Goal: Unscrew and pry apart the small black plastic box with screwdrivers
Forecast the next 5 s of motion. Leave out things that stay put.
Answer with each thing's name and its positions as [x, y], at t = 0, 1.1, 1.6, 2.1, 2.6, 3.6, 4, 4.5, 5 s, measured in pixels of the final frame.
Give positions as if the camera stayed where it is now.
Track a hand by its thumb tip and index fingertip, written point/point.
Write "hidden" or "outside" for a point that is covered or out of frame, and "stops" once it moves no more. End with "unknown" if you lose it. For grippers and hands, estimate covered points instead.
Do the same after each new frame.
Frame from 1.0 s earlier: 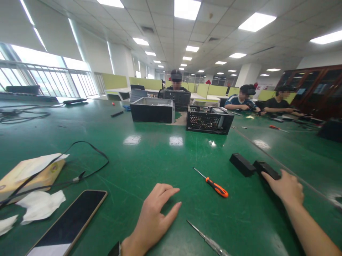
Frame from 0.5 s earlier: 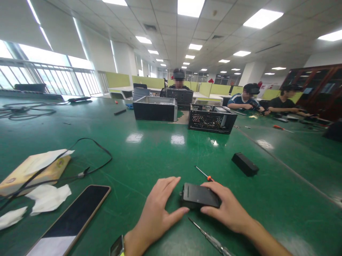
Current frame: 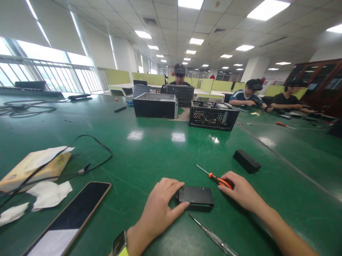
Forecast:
small black plastic box: [196, 198] [195, 199] [195, 199] [195, 199] [195, 199] [190, 196] stops
orange and black screwdriver: [215, 178] [236, 182] [227, 175] [214, 176] [210, 181] [219, 176] [217, 181] stops
clear-handled tester screwdriver: [213, 237] [213, 237] [213, 237] [213, 237] [213, 237] [213, 237] [214, 238] [219, 220] [217, 217]
left hand: [185, 202]/[185, 187] [185, 204]/[186, 190] [185, 204]/[187, 190] [186, 204]/[186, 190] [186, 205]/[187, 191] [183, 202]/[181, 191] stops
right hand: [219, 185]/[219, 181] [245, 175]/[242, 174] [234, 173]/[235, 167] [219, 165]/[219, 165] [214, 171]/[214, 170] [221, 177]/[225, 177] [213, 232]/[223, 225] [219, 226]/[228, 225] [214, 220]/[226, 222]

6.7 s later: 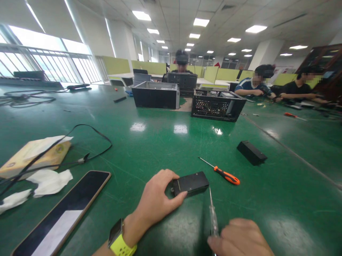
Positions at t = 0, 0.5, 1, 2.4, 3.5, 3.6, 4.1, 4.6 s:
small black plastic box: [191, 184] [191, 184] [191, 184] [190, 183] [277, 160] [277, 160] [284, 165] [284, 165]
small black plastic box: [252, 153] [252, 153] [252, 153] [252, 153] [252, 153] [252, 153] [252, 153] [231, 153]
clear-handled tester screwdriver: [213, 219] hidden hidden [203, 233] stops
left hand: [182, 192]/[179, 182] [182, 192]/[179, 182] [182, 192]/[179, 182] [185, 191]/[182, 180] [175, 179]/[175, 171] [174, 180]/[175, 173] [176, 181]/[176, 174] [178, 183]/[179, 171]

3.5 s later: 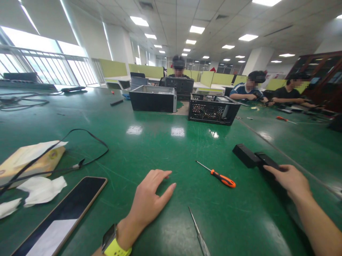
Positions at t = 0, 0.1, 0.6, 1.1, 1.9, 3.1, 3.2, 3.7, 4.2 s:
small black plastic box: [246, 156] [246, 156] [246, 156] [226, 158] [193, 188] stops
orange and black screwdriver: [217, 175] [217, 175] [217, 175] [217, 175] [234, 167] [216, 162] [216, 161] [214, 171] [212, 171]
left hand: [173, 184]/[173, 175] [172, 184]/[173, 177] [173, 186]/[174, 178] [176, 188]/[177, 175] [181, 192]/[182, 179] stops
right hand: [269, 165]/[280, 170] [267, 164]/[278, 167] [248, 159]/[257, 159] [231, 165]/[233, 159] [244, 163]/[238, 162] [213, 152]/[223, 152] [216, 151]/[221, 150] [216, 152]/[223, 165] [213, 154]/[220, 166]

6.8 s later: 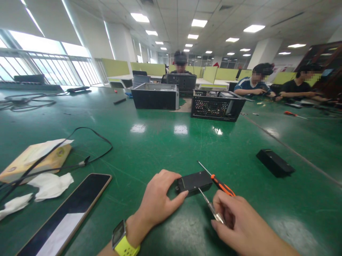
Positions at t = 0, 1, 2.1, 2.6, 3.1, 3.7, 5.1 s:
small black plastic box: [275, 163] [275, 163] [275, 163] [275, 163] [275, 163] [275, 163] [291, 150]
small black plastic box: [194, 183] [194, 181] [194, 184] [194, 185] [256, 153] [252, 156] [256, 154]
clear-handled tester screwdriver: [216, 213] [214, 217] [206, 239] [207, 245] stops
left hand: [185, 191]/[183, 181] [185, 193]/[184, 182] [185, 192]/[185, 179] [185, 192]/[185, 177] [182, 187]/[181, 169] [181, 187]/[183, 173] [181, 187]/[184, 178]
right hand: [220, 226]/[221, 223] [206, 206]/[207, 207] [207, 253]/[203, 246] [196, 194]/[196, 174] [250, 153]/[262, 153] [251, 158]/[251, 152] [281, 153]/[294, 150]

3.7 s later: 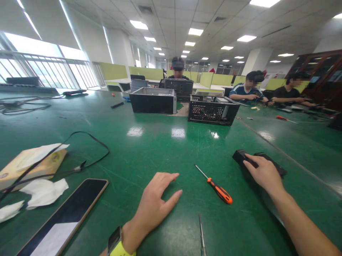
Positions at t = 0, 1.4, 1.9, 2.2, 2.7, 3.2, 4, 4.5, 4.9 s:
small black plastic box: [273, 163] [279, 153] [187, 193] stops
orange and black screwdriver: [214, 185] [214, 185] [214, 185] [214, 182] [216, 177] [216, 178] [220, 169] [228, 169] [225, 167]
left hand: [178, 191]/[180, 177] [178, 191]/[181, 182] [183, 202]/[183, 180] [183, 200]/[182, 184] stops
right hand: [246, 161]/[245, 156] [272, 156]/[284, 153] [201, 202]/[194, 180] [218, 190]/[217, 184] [221, 184]/[219, 184] [221, 187]/[221, 185] [231, 165]/[228, 164] [238, 163]/[235, 155] [236, 164]/[231, 151]

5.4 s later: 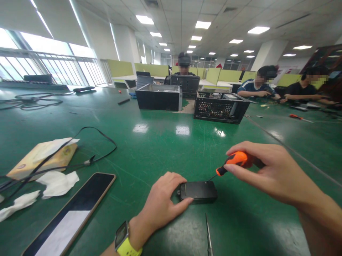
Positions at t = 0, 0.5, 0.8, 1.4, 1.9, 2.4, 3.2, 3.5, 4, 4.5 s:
orange and black screwdriver: [225, 167] [223, 164] [225, 166] [226, 167] [222, 173] [217, 173] [231, 183] stops
clear-handled tester screwdriver: [210, 248] [210, 248] [210, 248] [210, 248] [210, 248] [210, 248] [210, 248] [210, 243] [224, 234] [225, 234]
right hand: [227, 166]/[225, 159] [229, 160]/[225, 153] [231, 159]/[228, 153] [230, 162]/[228, 146] [229, 160]/[225, 153] [224, 164]/[219, 155] [238, 191]/[237, 186] outside outside outside

